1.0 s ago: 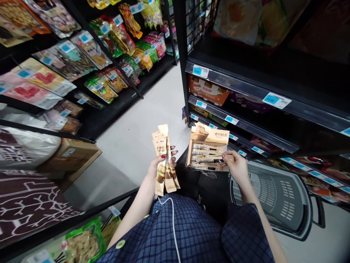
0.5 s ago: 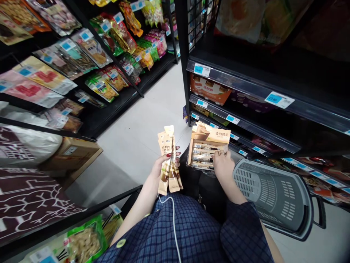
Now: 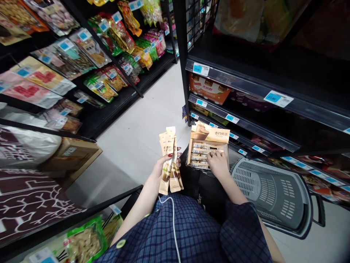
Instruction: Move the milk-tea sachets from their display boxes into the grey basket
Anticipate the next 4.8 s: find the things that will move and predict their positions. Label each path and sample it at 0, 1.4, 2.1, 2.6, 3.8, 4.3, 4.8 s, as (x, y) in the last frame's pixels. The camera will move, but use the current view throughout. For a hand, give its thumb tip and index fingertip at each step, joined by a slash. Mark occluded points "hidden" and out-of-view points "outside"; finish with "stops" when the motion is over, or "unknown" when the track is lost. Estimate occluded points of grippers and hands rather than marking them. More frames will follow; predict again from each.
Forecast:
bunch of beige milk-tea sachets: (170, 161) (186, 167) (174, 157) (175, 158) (193, 166) (182, 162) (175, 152)
beige milk-tea sachet: hidden (223, 163) (211, 162) (204, 158) hidden hidden hidden
beige milk-tea sachet: hidden hidden hidden hidden (203, 167) (217, 168) (212, 164)
left hand: (173, 156)/(177, 153) (193, 169)/(196, 159) (183, 157)/(183, 154) (183, 158)/(183, 155) (200, 170)/(203, 166) (189, 169)/(191, 152) (186, 161)/(185, 152)
right hand: (209, 158)/(209, 157) (255, 160)/(242, 157) (228, 162)/(226, 159) (215, 163)/(213, 164) (216, 151)/(214, 151) (242, 169)/(240, 164) (227, 165)/(227, 158)

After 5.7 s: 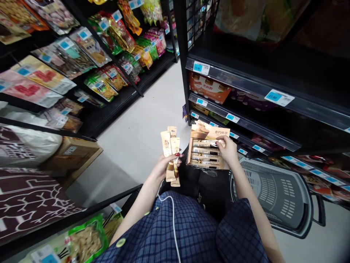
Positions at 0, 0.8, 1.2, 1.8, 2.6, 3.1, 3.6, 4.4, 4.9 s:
bunch of beige milk-tea sachets: (171, 155) (186, 162) (185, 159) (175, 149) (167, 150) (175, 153) (190, 166) hidden hidden
beige milk-tea sachet: hidden hidden (203, 163) (210, 155) (208, 149) (206, 148) hidden hidden hidden
beige milk-tea sachet: hidden hidden hidden hidden hidden hidden (200, 154) (219, 155) (209, 158)
left hand: (179, 156)/(179, 152) (193, 166)/(195, 160) (190, 163)/(195, 158) (188, 154)/(184, 149) (179, 152)/(175, 148) (181, 156)/(181, 151) (201, 167)/(197, 161) (185, 149)/(182, 146) (178, 149)/(176, 146)
right hand: (218, 142)/(216, 140) (200, 148)/(200, 147) (219, 148)/(220, 149) (228, 154)/(227, 148) (221, 149)/(221, 148) (221, 150)/(221, 149) (202, 149)/(204, 142) (242, 156)/(243, 152) (225, 156)/(226, 155)

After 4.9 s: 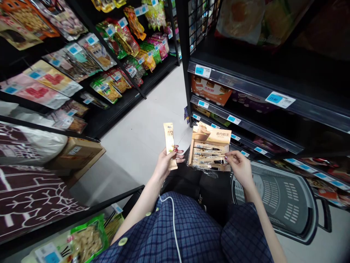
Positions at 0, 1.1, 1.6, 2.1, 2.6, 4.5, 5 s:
beige milk-tea sachet: (170, 145) (194, 149) (210, 166) (213, 161) (207, 161) hidden hidden
beige milk-tea sachet: (171, 151) (171, 151) (171, 151) (171, 151) (171, 151) (167, 146) (163, 140)
left hand: (179, 150)/(177, 147) (191, 161)/(191, 153) (194, 170)/(197, 160) (193, 159)/(193, 150) (189, 163)/(192, 159) (177, 157)/(175, 157) unknown
right hand: (226, 157)/(227, 156) (213, 152)/(212, 152) (230, 164)/(226, 160) (234, 161)/(234, 158) (221, 163)/(221, 161) unknown

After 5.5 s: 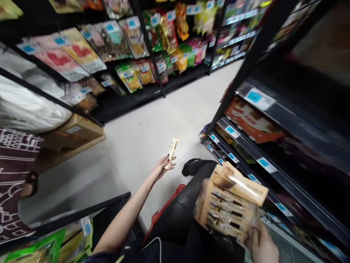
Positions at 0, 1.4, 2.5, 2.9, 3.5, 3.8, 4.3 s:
beige milk-tea display box: hidden outside (239, 245) (236, 243) outside stops
grey shopping basket: (284, 241) (284, 241) (284, 241) (284, 241) (284, 241) (284, 241) outside
beige milk-tea sachet: (171, 153) hidden outside outside hidden hidden hidden
beige milk-tea sachet: hidden hidden hidden hidden (238, 245) outside outside
left hand: (172, 162)/(172, 157) outside (215, 213)/(222, 208) (215, 212)/(215, 202) (230, 247)/(237, 237) outside outside

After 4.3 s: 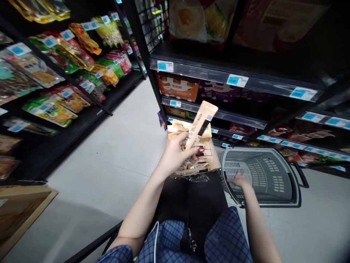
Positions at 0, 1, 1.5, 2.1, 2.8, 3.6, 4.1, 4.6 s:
grey shopping basket: (261, 177) (258, 171) (256, 166) stops
beige milk-tea sachet: (199, 128) (209, 133) (222, 148) (230, 146) (247, 146) (225, 161) (232, 151) (237, 142)
left hand: (201, 148)/(197, 142) (213, 146)/(212, 141) (227, 158)/(224, 156) (228, 162)/(231, 164) (226, 170)/(223, 163) (187, 148)/(187, 146) (189, 148)/(192, 147) (216, 150)/(211, 146)

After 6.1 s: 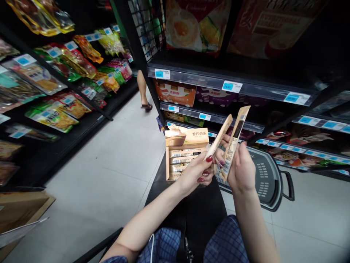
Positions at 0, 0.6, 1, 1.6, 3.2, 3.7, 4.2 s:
beige milk-tea display box: (188, 152) (188, 152) (188, 152) (188, 152) (186, 151) (189, 148) (192, 146)
beige milk-tea sachet: (234, 143) (222, 148) (226, 148) (233, 153) hidden hidden (215, 155)
beige milk-tea sachet: (218, 142) (215, 151) (223, 146) (230, 152) hidden hidden (214, 155)
left hand: (214, 156)/(212, 163) (223, 175)/(224, 162) (227, 181)/(225, 159) (233, 185)/(229, 179) (183, 154)/(181, 148) unknown
right hand: (241, 138)/(220, 136) (215, 157)/(221, 141) (220, 155)/(216, 148) (227, 141)/(226, 144) unknown

